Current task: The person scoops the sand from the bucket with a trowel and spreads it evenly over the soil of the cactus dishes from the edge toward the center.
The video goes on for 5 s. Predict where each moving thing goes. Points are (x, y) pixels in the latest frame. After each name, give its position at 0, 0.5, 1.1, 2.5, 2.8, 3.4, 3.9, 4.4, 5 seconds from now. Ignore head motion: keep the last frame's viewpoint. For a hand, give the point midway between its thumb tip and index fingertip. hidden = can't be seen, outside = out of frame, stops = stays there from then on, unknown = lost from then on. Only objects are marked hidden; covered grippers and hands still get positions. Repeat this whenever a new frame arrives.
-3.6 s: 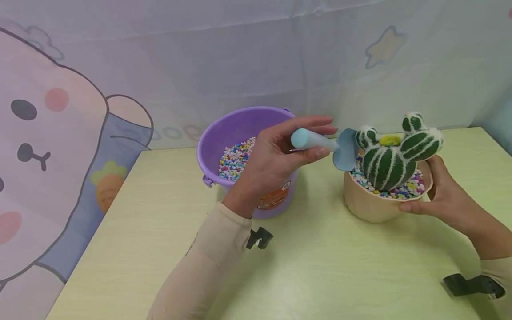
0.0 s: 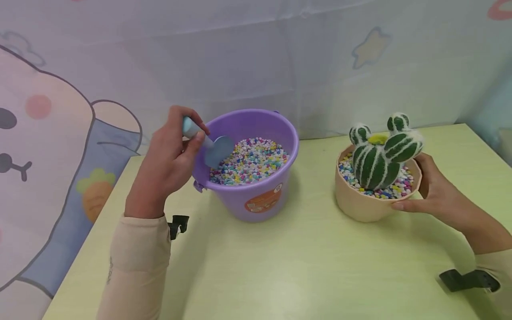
light blue toy trowel: (208, 143) (208, 146) (214, 151) (221, 149) (222, 150) (224, 150) stops
left hand: (203, 131) (192, 122) (197, 126) (205, 128) (206, 132) (208, 132) (210, 135) (213, 139) (212, 132)

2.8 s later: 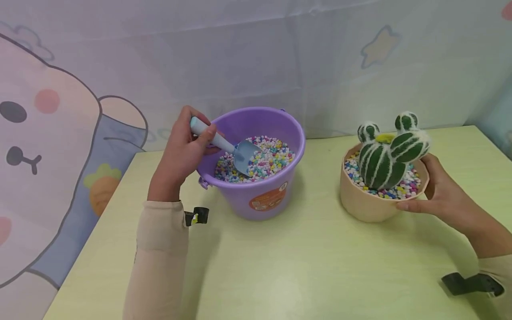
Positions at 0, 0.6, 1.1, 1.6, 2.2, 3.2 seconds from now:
left hand: (212, 129) (215, 128) (216, 131) (219, 136) (219, 129) (220, 136)

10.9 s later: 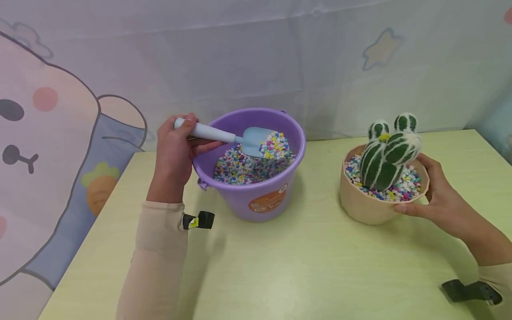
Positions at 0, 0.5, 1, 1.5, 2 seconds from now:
light blue toy trowel: (234, 139) (234, 137) (235, 130) (249, 127) (266, 126)
left hand: (198, 121) (196, 120) (194, 119) (206, 116) (220, 114)

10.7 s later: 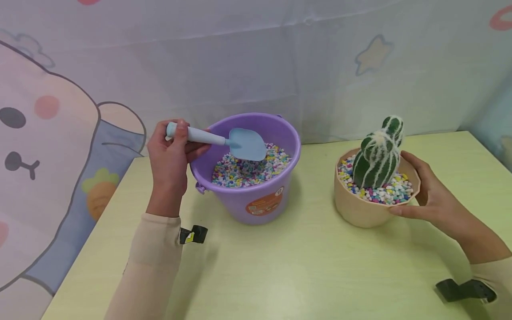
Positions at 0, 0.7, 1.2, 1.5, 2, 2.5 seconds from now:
light blue toy trowel: (222, 140) (223, 145) (224, 145) (224, 146) (226, 148) (231, 151)
left hand: (190, 125) (196, 125) (197, 126) (197, 125) (203, 129) (209, 132)

